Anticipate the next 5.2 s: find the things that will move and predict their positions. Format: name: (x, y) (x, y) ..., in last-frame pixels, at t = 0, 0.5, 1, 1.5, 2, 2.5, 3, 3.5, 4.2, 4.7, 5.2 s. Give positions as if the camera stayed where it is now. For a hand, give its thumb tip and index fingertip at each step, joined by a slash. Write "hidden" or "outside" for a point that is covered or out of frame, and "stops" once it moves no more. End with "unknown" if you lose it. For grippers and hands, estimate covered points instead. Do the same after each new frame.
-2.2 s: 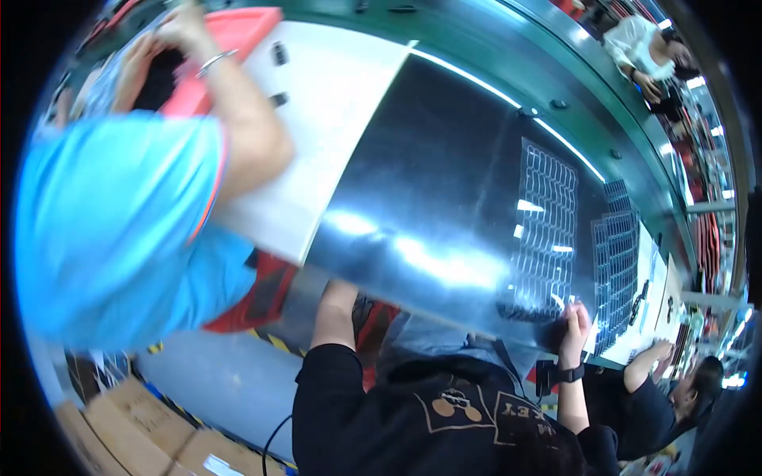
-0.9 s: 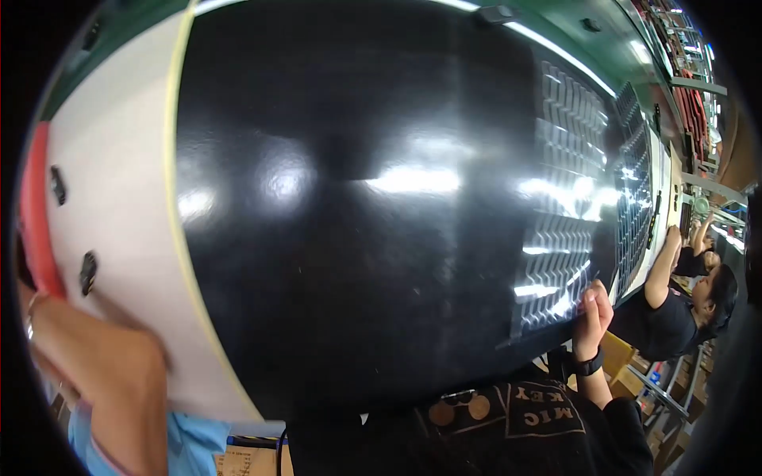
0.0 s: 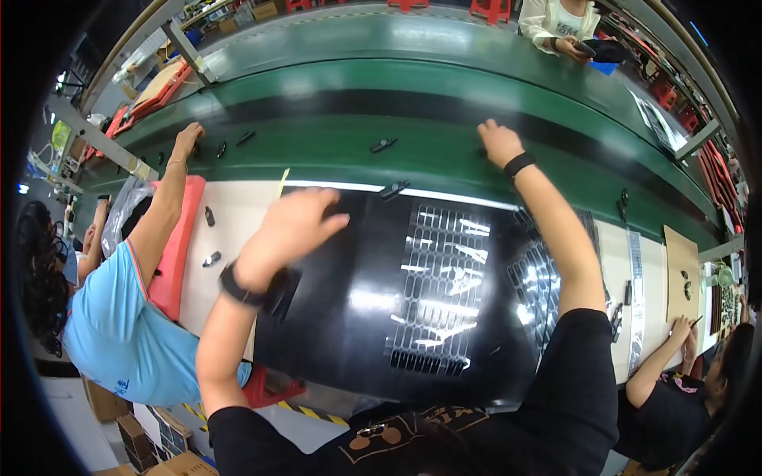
small black device: (382, 145) (375, 141) (338, 194) (345, 218) stops
small black device: (627, 293) (627, 293) (627, 293) (627, 293) (570, 279) (478, 257) (362, 232) stops
small black device: hidden (619, 313) (619, 313) (617, 306) (611, 304) (625, 309) (604, 242) (427, 246) (430, 247) (435, 246) (437, 243)
left hand: (343, 227)/(334, 204) (379, 143)/(367, 135) (335, 200)/(325, 196) (569, 256)/(584, 236) (623, 296)/(623, 285) (467, 239)/(461, 218) (368, 237)/(362, 222) (440, 360)/(440, 350) (412, 377)/(417, 371) (405, 350)/(404, 345) (387, 348)/(390, 335)
right hand: (491, 145)/(486, 133) (460, 147)/(459, 146) (447, 220)/(453, 198) (607, 307)/(621, 307) (607, 311)/(612, 309) (626, 317)/(628, 312) (606, 257)/(608, 241) (447, 250)/(440, 238) (451, 251)/(442, 237) (448, 249)/(444, 235) (451, 242)/(445, 230)

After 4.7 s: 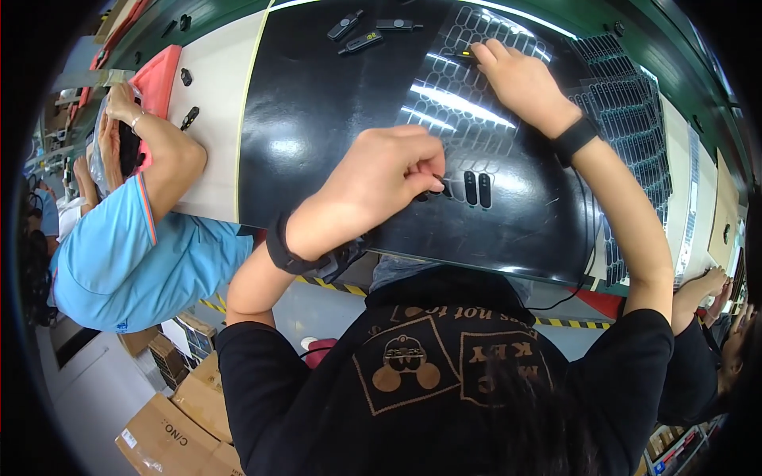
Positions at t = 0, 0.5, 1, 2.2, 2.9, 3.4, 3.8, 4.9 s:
small black device: (469, 55) (471, 51) (557, 2) outside hidden outside outside outside
clear sticker backing sheet: (472, 107) (464, 114) (467, 84) stops
black oval sticker: hidden hidden (562, 47) (601, 70) hidden hidden hidden hidden
black oval sticker: hidden hidden outside outside (577, 5) (573, 11) outside outside
left hand: (432, 183)/(430, 175) (404, 174)/(409, 151) (526, 45)/outside (569, 60)/outside (553, 60)/outside (545, 46)/(550, 10) outside outside
right hand: (485, 66)/(480, 48) (490, 58)/(482, 42) (552, 66)/(539, 41) (592, 109)/(602, 59) (605, 93)/(608, 63) (583, 65)/(561, 43) outside outside

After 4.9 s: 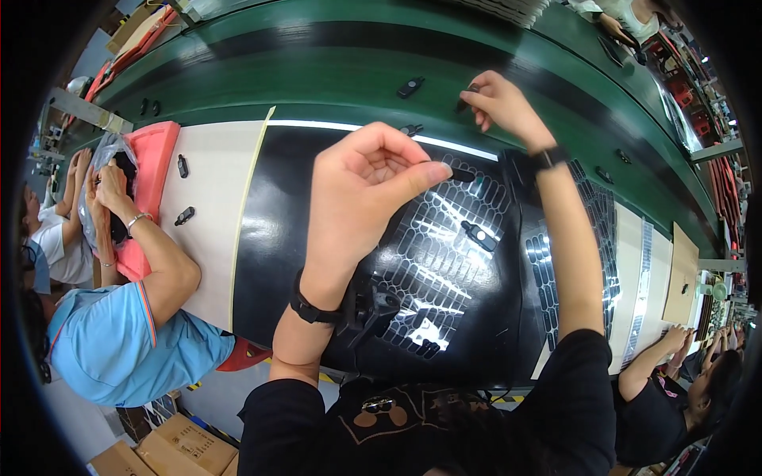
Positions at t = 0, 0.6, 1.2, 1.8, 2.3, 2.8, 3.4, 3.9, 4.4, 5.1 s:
small black device: (466, 100) (477, 191) (478, 198) (488, 208) (496, 212) (475, 177) hidden hidden (409, 103) (409, 103)
small black device: (514, 111) (514, 111) (514, 111) (514, 111) (514, 111) (514, 111) (369, 75) (430, 57) (493, 235) (415, 245)
black oval sticker: (455, 174) (487, 201) (489, 207) (500, 217) (508, 222) hidden hidden hidden hidden hidden
left hand: (436, 173)/(423, 161) (455, 203)/(441, 185) (457, 204)/(442, 192) (473, 217)/(444, 205) (482, 212)/(457, 209) (473, 171)/(468, 180) (337, 117)/(339, 111) (305, 146)/(305, 136) (360, 248)/(366, 227) (380, 338)/(383, 333)
right hand: (463, 102)/(472, 99) (476, 216)/(496, 176) (483, 222)/(505, 188) (492, 242)/(519, 202) (495, 239)/(522, 207) (494, 193)/(495, 163) (385, 73)/(383, 66) (420, 68)/(430, 53) (494, 236)/(492, 230) (419, 238)/(410, 235)

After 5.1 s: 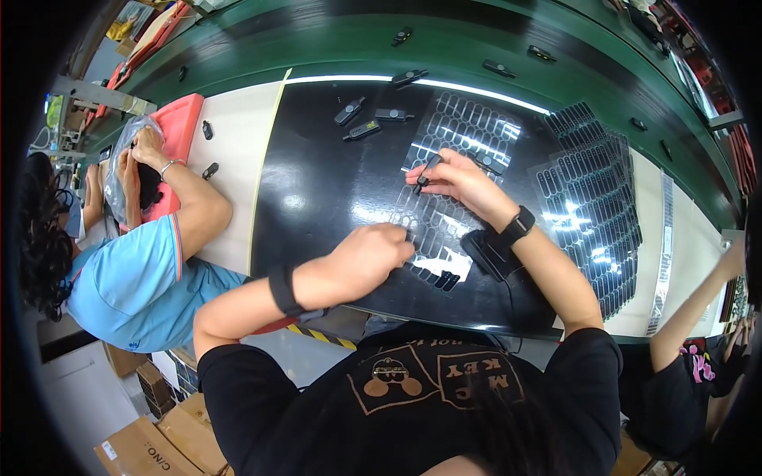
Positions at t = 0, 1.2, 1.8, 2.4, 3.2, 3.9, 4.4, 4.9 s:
small black device: (427, 171) (513, 122) (514, 134) (513, 135) (432, 60) (374, 22) stops
small black device: (498, 69) (498, 69) (498, 69) (498, 69) (498, 69) (407, 65) (434, 79) (439, 83)
black oval sticker: hidden hidden hidden hidden hidden (399, 71) (426, 77) (434, 82)
black oval sticker: hidden (503, 86) (516, 105) (438, 53) (359, 20) (364, 17) (396, 22) (415, 27)
left hand: (395, 266)/(398, 259) (484, 131)/(475, 78) (496, 143)/(485, 88) (491, 138)/(487, 93) (369, 64)/(346, 26) (368, 78)/(332, 18) (394, 82)/(362, 18) (405, 91)/(378, 22)
right hand: (432, 166)/(424, 165) (514, 158)/(524, 122) (513, 165)/(519, 129) (515, 164)/(523, 130) (454, 44)/(460, 33) (407, 75)/(406, 46) (433, 109)/(428, 62) (442, 107)/(437, 65)

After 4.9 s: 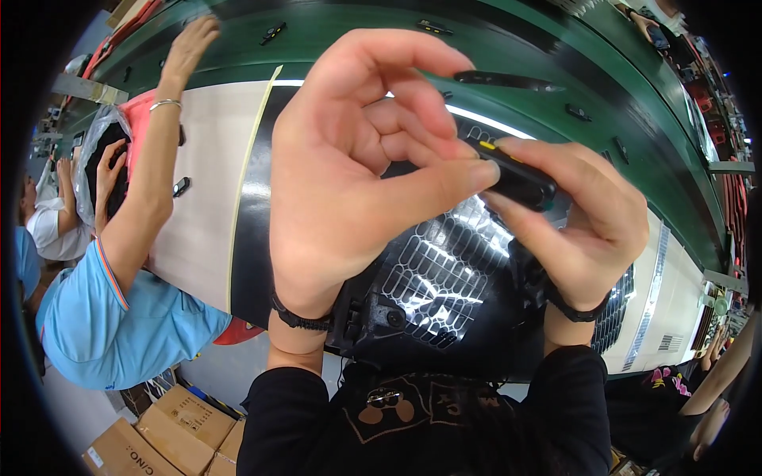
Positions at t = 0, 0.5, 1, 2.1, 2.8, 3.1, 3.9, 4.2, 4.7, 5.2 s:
small black device: (514, 176) (528, 168) (485, 73) (371, 20) stops
small black device: (435, 27) (435, 27) (435, 27) (520, 64) (548, 147) (548, 150) (541, 159) (539, 161) (470, 101) hidden
small black device: (577, 113) (577, 113) (577, 113) (577, 113) (577, 113) (577, 113) (577, 113) (577, 113) (577, 113) (423, 48)
black oval sticker: (506, 81) (427, 41) (379, 25) (481, 126) (533, 165) (539, 168) hidden hidden hidden hidden
left hand: (465, 179)/(444, 50) (485, 168)/(489, 87) (393, 69)/(389, 43) (444, 118)/(428, 111) (493, 153)/(471, 150) (498, 151)/(475, 147) (490, 154)/(476, 153) (480, 141)/(463, 139) (441, 101)/(439, 100) (422, 103)/(418, 85)
right hand: (502, 200)/(516, 146) (522, 188)/(531, 138) (502, 68)/(490, 67) (493, 90)/(505, 57) (509, 190)/(530, 134) (514, 191)/(532, 134) (511, 186)/(530, 138) (518, 181)/(536, 135) (504, 89)/(480, 83) (420, 55)/(431, 43)

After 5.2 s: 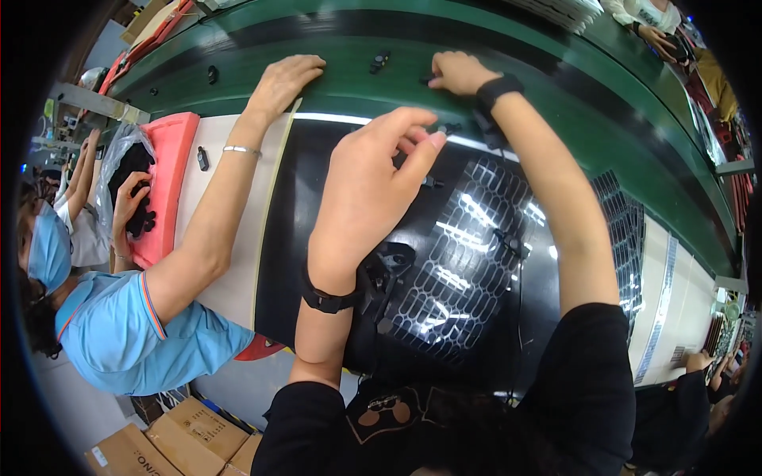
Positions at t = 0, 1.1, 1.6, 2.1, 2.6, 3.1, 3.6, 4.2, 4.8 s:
small black device: (430, 80) (479, 262) (594, 345) (587, 317) (576, 306) (560, 282) (524, 200) (491, 143) (446, 82)
small black device: (503, 113) (503, 113) (503, 113) (503, 113) (503, 113) (503, 113) (503, 113) (488, 133) (459, 173)
black oval sticker: hidden hidden (545, 294) (562, 289) (558, 293) hidden hidden hidden hidden
black oval sticker: hidden hidden (572, 213) (575, 220) (574, 238) (568, 208) (524, 127) (500, 149) (459, 188)
left hand: (431, 139)/(427, 122) (467, 420)/(470, 417) (527, 296)/(530, 192) (539, 281)/(546, 194) (539, 286)/(548, 216) (544, 258)/(542, 194) (500, 186)/(504, 126) (344, 124)/(333, 129) (430, 172)/(395, 198)
right hand: (428, 83)/(438, 70) (469, 243)/(465, 233) (537, 289)/(560, 251) (545, 289)/(573, 254) (545, 297)/(571, 262) (539, 278)/(559, 240) (521, 204)/(512, 168) (369, 73)/(390, 65) (446, 176)/(462, 126)

